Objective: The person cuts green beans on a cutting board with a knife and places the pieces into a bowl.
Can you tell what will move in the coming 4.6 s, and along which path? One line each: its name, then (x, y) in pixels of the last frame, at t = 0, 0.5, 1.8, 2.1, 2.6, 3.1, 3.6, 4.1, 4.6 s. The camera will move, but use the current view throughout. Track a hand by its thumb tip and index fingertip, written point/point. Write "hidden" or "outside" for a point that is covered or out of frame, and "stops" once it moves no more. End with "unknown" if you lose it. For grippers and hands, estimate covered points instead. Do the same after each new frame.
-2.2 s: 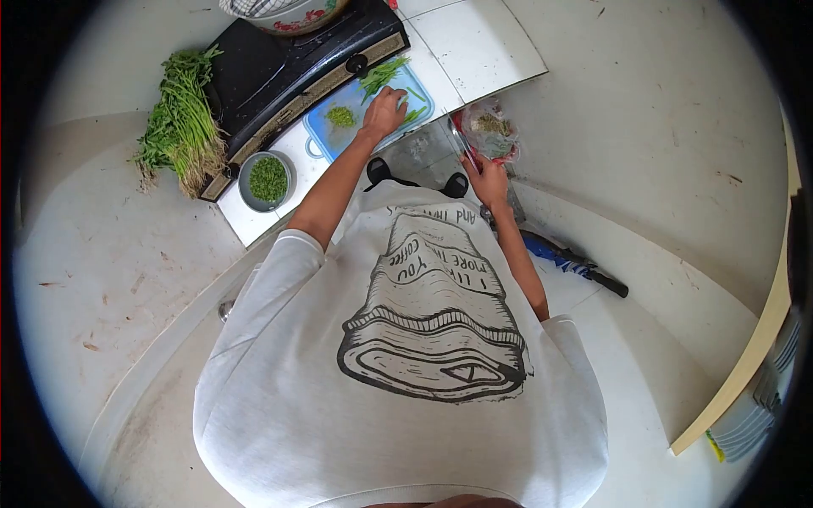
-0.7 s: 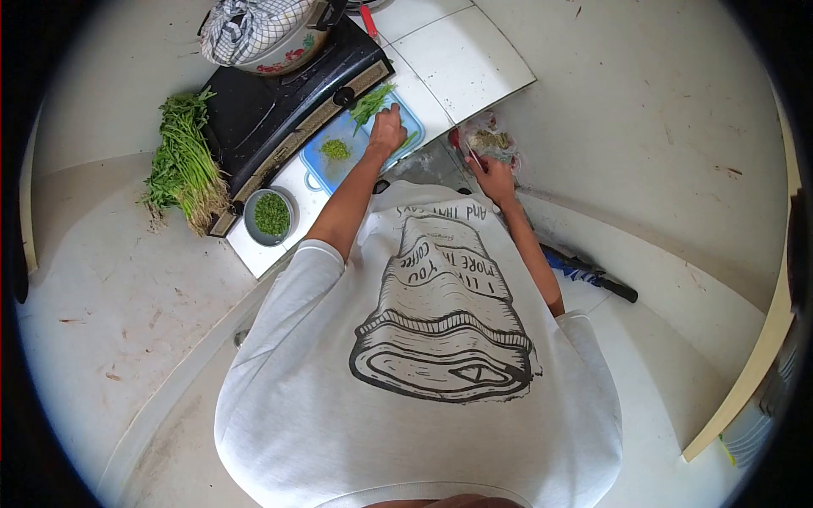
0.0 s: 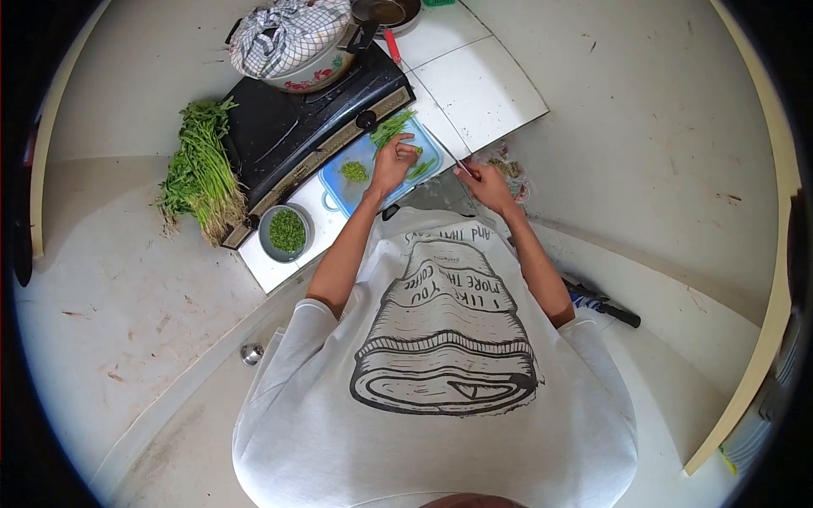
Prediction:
red-handled knife: (451, 155) (412, 169) (360, 166) (364, 165) (365, 177) (377, 189) (380, 196) (374, 194) (371, 197)
small bunch of green stalk pieces: (415, 150) (385, 160) (355, 195) (361, 198) (361, 204) (347, 196) stops
left hand: (416, 156)/(411, 137) (385, 167)/(374, 146) (358, 203)/(347, 171) (358, 202)/(360, 193) (362, 210)/(363, 204) (351, 198)/(349, 191) stops
right hand: (458, 173)/(467, 182) (417, 184)/(429, 181) (362, 195)/(367, 193) (369, 199)/(372, 196) (374, 202)/(376, 196) (390, 208)/(397, 205) (395, 213)/(401, 209) (386, 210)/(394, 210) (383, 210)/(395, 206)

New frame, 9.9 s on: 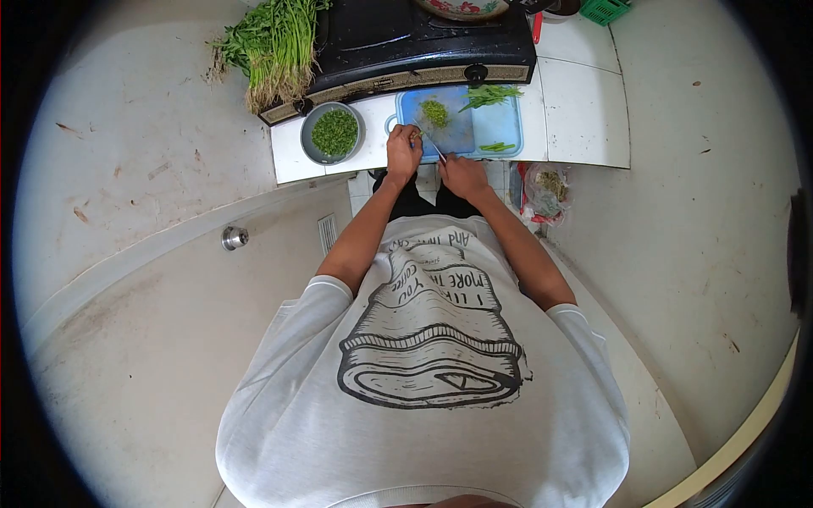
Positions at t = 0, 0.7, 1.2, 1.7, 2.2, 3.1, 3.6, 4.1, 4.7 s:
right hand: (439, 163)/(452, 166) (427, 154)/(439, 158) (424, 151)/(436, 154) (424, 153)/(436, 158) (427, 157)/(438, 162) stops

